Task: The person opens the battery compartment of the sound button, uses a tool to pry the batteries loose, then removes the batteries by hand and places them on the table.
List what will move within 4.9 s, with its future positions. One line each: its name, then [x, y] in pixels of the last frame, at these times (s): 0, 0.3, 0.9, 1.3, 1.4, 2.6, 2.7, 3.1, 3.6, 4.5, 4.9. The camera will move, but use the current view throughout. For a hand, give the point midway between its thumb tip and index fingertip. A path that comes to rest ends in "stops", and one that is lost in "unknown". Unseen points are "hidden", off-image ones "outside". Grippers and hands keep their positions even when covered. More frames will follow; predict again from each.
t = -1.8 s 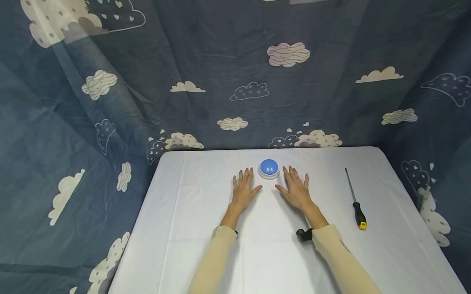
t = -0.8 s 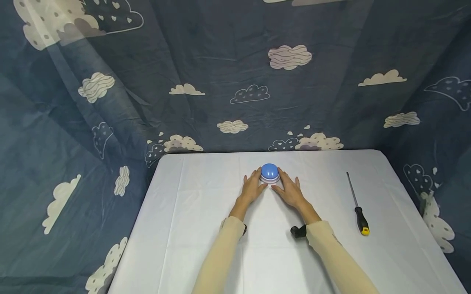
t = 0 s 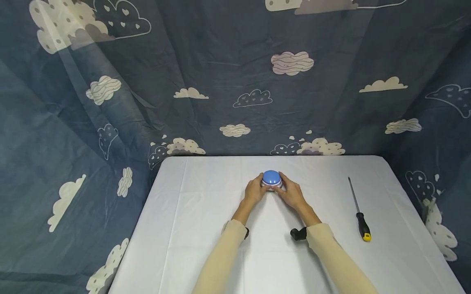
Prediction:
round blue and white sound button: [272, 180] [273, 181] [275, 187] [274, 190] [274, 190] [275, 193] [275, 194] [279, 191] [277, 197] stops
small white battery cover: hidden hidden hidden [278, 191] [277, 191] [280, 195] [279, 195] [284, 192] [280, 201] stops
left hand: [273, 178] [274, 177] [273, 180] [271, 182] [270, 183] [279, 192] [280, 194] [280, 190] [281, 195] stops
right hand: [282, 178] [282, 181] [290, 185] [290, 186] [290, 186] [286, 194] [285, 194] [289, 192] [288, 197] stops

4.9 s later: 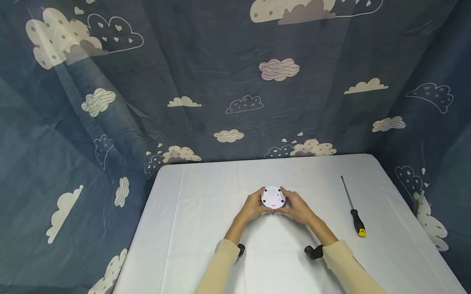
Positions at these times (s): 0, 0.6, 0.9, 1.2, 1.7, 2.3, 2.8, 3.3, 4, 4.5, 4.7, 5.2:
small white battery cover: [273, 202] [272, 200] [271, 201] [272, 200] [271, 200] [271, 200] [271, 200] [276, 197] [287, 197] [322, 187] [328, 188] [327, 189]
right hand: [285, 197] [283, 197] [283, 201] [283, 200] [283, 201] [282, 200] [284, 202] [284, 203] [295, 197] [329, 190] [332, 192] [354, 200]

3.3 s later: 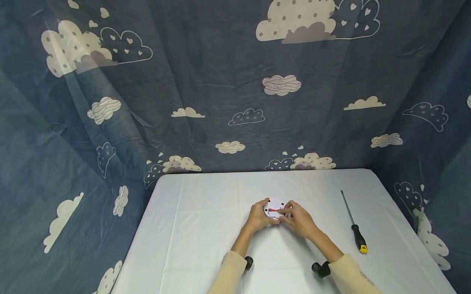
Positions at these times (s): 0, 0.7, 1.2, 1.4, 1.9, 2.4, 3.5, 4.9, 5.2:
small white battery cover: [277, 208] [288, 209] [322, 200] [328, 200] stops
black and yellow screwdriver: [353, 224] [353, 224] [353, 224] [353, 224] [353, 224] [356, 223] [356, 204] [317, 201] [322, 205]
right hand: [284, 214] [296, 209] [329, 203] [333, 204] [355, 213] [366, 234] [368, 211] [331, 198] [337, 201]

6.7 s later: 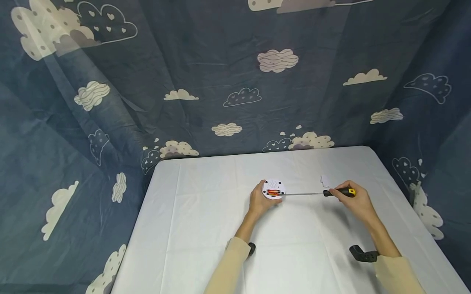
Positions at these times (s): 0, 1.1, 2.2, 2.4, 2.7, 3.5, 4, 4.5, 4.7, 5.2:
black and yellow screwdriver: [322, 194] [316, 186] [324, 203] [324, 204] [329, 203] [352, 192] [358, 194] [352, 196] stops
right hand: [339, 189] [330, 182] [339, 202] [340, 203] [345, 202] [369, 195] [373, 199] [365, 203] [363, 204] [350, 193]

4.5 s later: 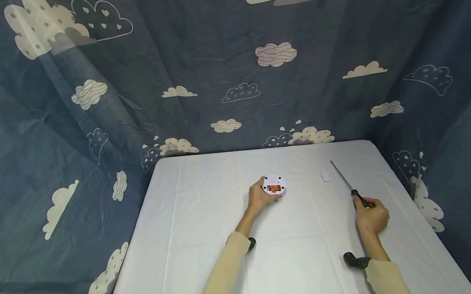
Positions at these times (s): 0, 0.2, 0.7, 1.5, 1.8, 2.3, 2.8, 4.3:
red battery: [274, 187] [274, 186] [275, 186] [274, 186] [274, 186] [274, 186] [274, 186] [312, 171]
right hand: [366, 197] [363, 198] [350, 188] [288, 187] [287, 186] [286, 186] [286, 185] [320, 171]

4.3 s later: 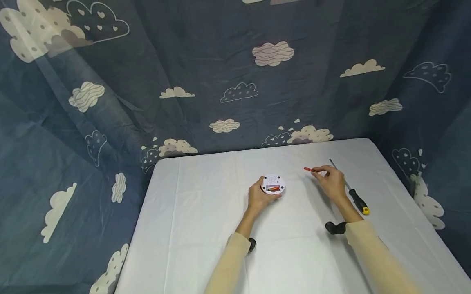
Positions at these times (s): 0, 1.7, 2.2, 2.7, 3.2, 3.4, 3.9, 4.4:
red battery: [311, 170] hidden [371, 170] [371, 170] [371, 170] [371, 170] [371, 170] hidden
red battery: [274, 189] [274, 190] [273, 189] [273, 189] [277, 188] [284, 184] [323, 165] [364, 168]

